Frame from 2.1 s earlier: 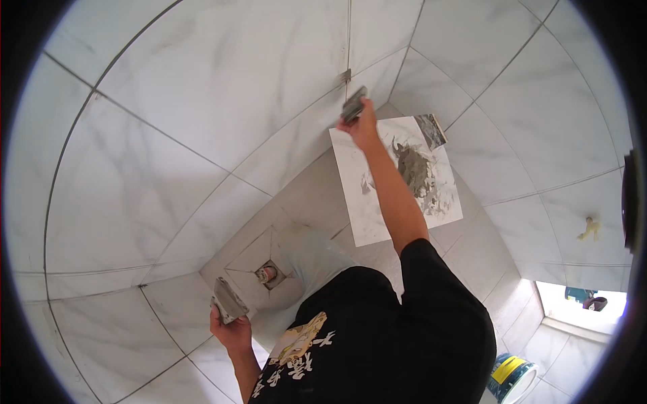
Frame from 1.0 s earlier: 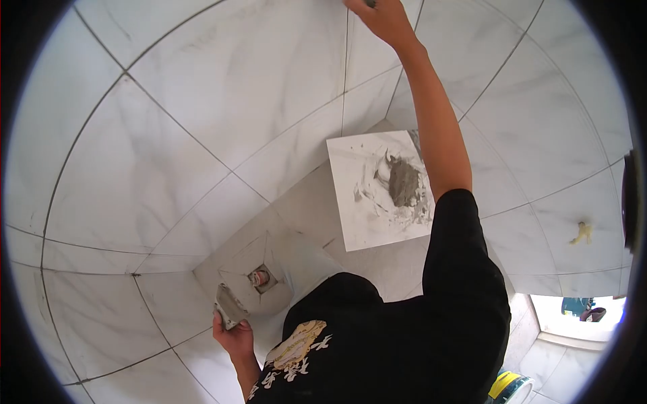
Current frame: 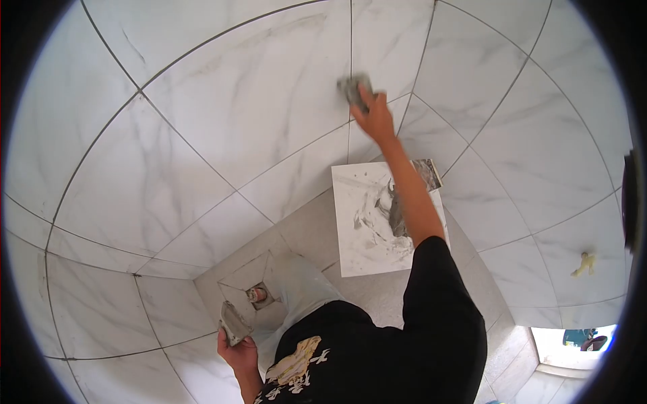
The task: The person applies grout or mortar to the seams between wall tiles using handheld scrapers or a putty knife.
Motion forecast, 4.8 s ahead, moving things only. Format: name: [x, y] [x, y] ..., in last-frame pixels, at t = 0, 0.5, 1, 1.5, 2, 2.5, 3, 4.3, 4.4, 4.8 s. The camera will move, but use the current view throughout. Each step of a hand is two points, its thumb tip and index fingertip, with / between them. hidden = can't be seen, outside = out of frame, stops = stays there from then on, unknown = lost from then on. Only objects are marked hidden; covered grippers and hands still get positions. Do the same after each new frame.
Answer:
dark gray grout scraper: [357, 91] [265, 250] [211, 335] [251, 335] [268, 340] [374, 167] [364, 123] [397, 112] [398, 103] [406, 105]
mortar-covered scraper: [234, 322] [243, 287] [207, 341] [191, 335] [218, 332] [228, 332] [242, 331] stops
left hand: [220, 329]/[224, 317] [222, 297]/[229, 286] [195, 342]/[200, 329] [182, 351]/[178, 328] [227, 343]/[216, 334] [224, 344]/[225, 332] [235, 340]/[238, 332] [235, 335]/[238, 329] stops
right hand: [352, 108]/[360, 85] [291, 252]/[261, 239] [240, 343]/[203, 334] [270, 323]/[242, 334] [291, 308]/[250, 337] [397, 165]/[369, 156] [355, 136]/[375, 117] [385, 120]/[401, 107] [386, 113]/[402, 102] [404, 104]/[404, 103]

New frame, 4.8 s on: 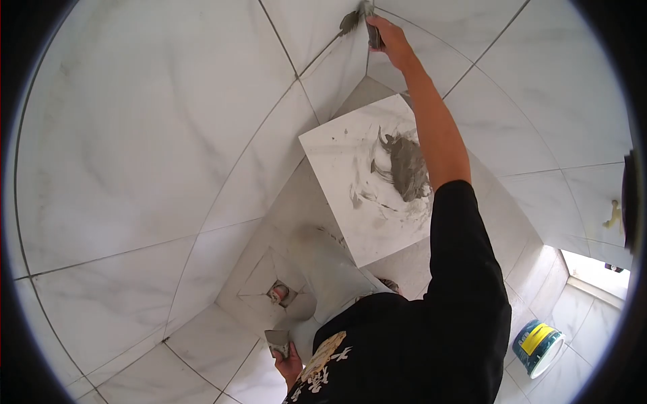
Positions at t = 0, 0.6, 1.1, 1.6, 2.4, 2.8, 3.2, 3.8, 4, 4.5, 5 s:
dark gray grout scraper: [371, 26] [367, 23] [374, 19] [377, 21] [376, 19] [331, 59] [285, 184] [303, 187] [308, 205] [389, 50] [376, 27]
mortar-covered scraper: [278, 342] [277, 343] [277, 342] [277, 341] [277, 341] [258, 324] [259, 246] [235, 259] [263, 238] [240, 270] [242, 295]
left hand: [273, 352]/[275, 342] [272, 354]/[273, 343] [273, 352]/[275, 343] [272, 350]/[275, 341] [272, 352]/[273, 342] [251, 336]/[252, 324] [237, 256]/[245, 240] [216, 277]/[223, 255] [237, 255]/[248, 239] [220, 284]/[226, 265] [227, 305]/[233, 290]
right hand: [367, 26]/[367, 24] [357, 42]/[371, 20] [378, 11]/[373, 23] [377, 16]/[372, 23] [379, 12]/[375, 21] [330, 58]/[330, 57] [307, 195]/[278, 168] [331, 224]/[296, 173] [344, 249]/[302, 187] [398, 36]/[387, 48] [382, 13]/[370, 26]

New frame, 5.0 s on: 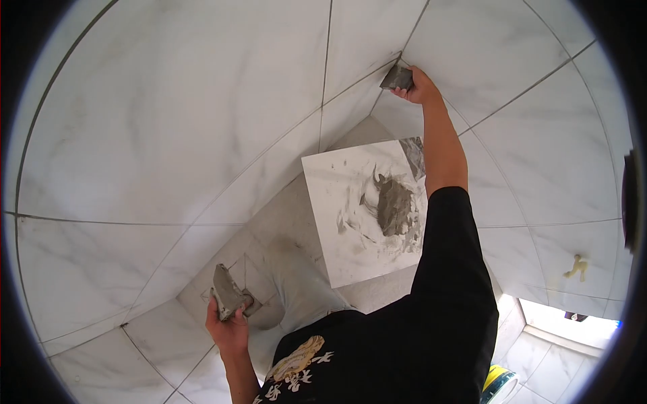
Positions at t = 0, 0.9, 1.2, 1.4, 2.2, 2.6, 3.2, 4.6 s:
dark gray grout scraper: [397, 78] [393, 70] [342, 107] [408, 74] [311, 131] [325, 121] [290, 151] [307, 136]
mortar-covered scraper: [227, 293] [218, 307] [226, 291] [218, 303] [222, 311] [219, 352] [220, 358] [237, 361]
left hand: [210, 299]/[219, 286] [206, 315]/[212, 302] [209, 301]/[217, 287] [205, 312]/[210, 300] [207, 323]/[212, 310] [209, 360]/[211, 348] [206, 368]/[206, 354] [229, 367]/[232, 360]
right hand: [406, 67]/[393, 75] [396, 65]/[388, 72] [359, 105]/[352, 111] [408, 70]/[399, 75] [312, 144]/[317, 132] [315, 139]/[333, 114] [282, 164]/[293, 143] [301, 158]/[318, 130]

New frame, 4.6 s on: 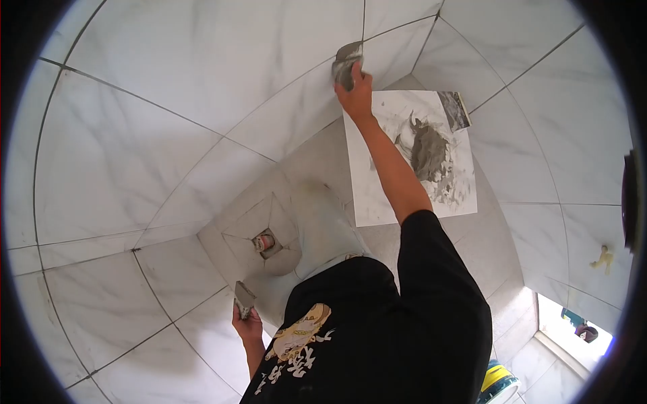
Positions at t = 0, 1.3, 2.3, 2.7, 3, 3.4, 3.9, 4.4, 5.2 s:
dark gray grout scraper: [347, 69] [358, 68] [341, 70] [253, 141] [278, 119] [281, 97] [257, 126] [242, 131] [271, 115]
right hand: [339, 89]/[358, 64] [345, 69]/[359, 61] [327, 79]/[344, 64] [252, 152]/[260, 125] [274, 138]/[285, 111] [266, 104]/[284, 89] [253, 149]/[260, 121] [234, 141]/[245, 123] [257, 131]/[276, 110]

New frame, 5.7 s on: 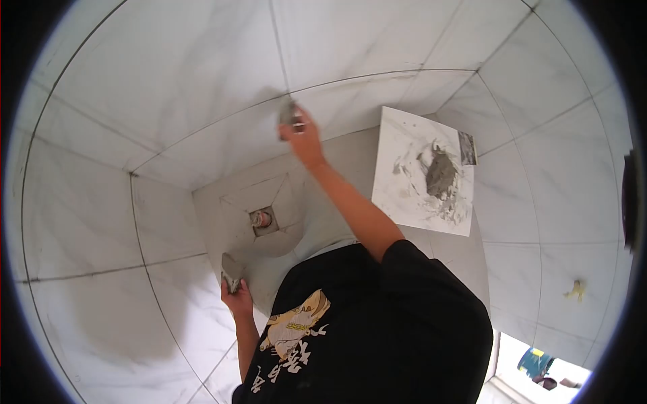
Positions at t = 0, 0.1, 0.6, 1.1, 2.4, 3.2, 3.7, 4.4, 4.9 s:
dark gray grout scraper: [289, 116] [357, 103] [410, 81] [385, 82] outside outside outside [300, 47] [284, 69]
mortar-covered scraper: [231, 272] [230, 271] [233, 266] [233, 266] [251, 236] [248, 239] stops
left hand: [223, 279]/[226, 271] [222, 279]/[225, 271] [223, 273]/[227, 266] [223, 273]/[228, 266] [239, 245]/[243, 239] [236, 250]/[239, 244] stops
right hand: [286, 124]/[296, 104] [352, 101]/[357, 92] [409, 85]/[420, 76] [380, 81]/[386, 78] [320, 10]/outside [302, 14]/outside [271, 25]/outside [307, 67]/[293, 27] [286, 89]/[283, 53]

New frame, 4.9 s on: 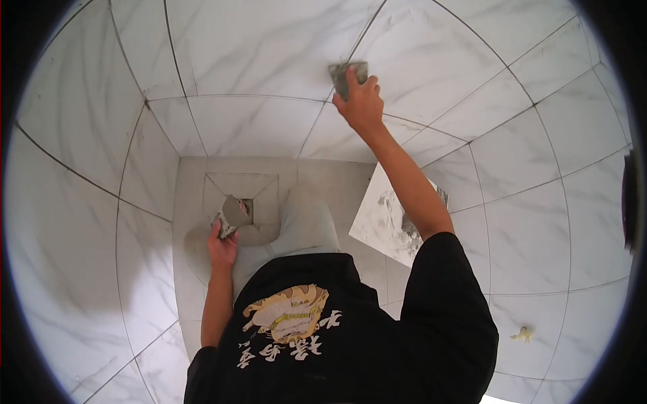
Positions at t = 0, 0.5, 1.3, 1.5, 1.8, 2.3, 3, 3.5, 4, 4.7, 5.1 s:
dark gray grout scraper: [348, 79] [357, 86] [334, 99] [344, 91] [367, 68] [330, 107] [382, 23] [341, 99] [394, 44] [349, 76] [390, 22]
right hand: [340, 95]/[354, 67] [361, 107]/[354, 85] [338, 118]/[334, 96] [351, 108]/[341, 91] [352, 87]/[372, 61] [330, 125]/[331, 99] [368, 28]/[395, 6] [335, 117]/[346, 88] [398, 67]/[393, 43] [341, 93]/[352, 64] [373, 29]/[398, 4]

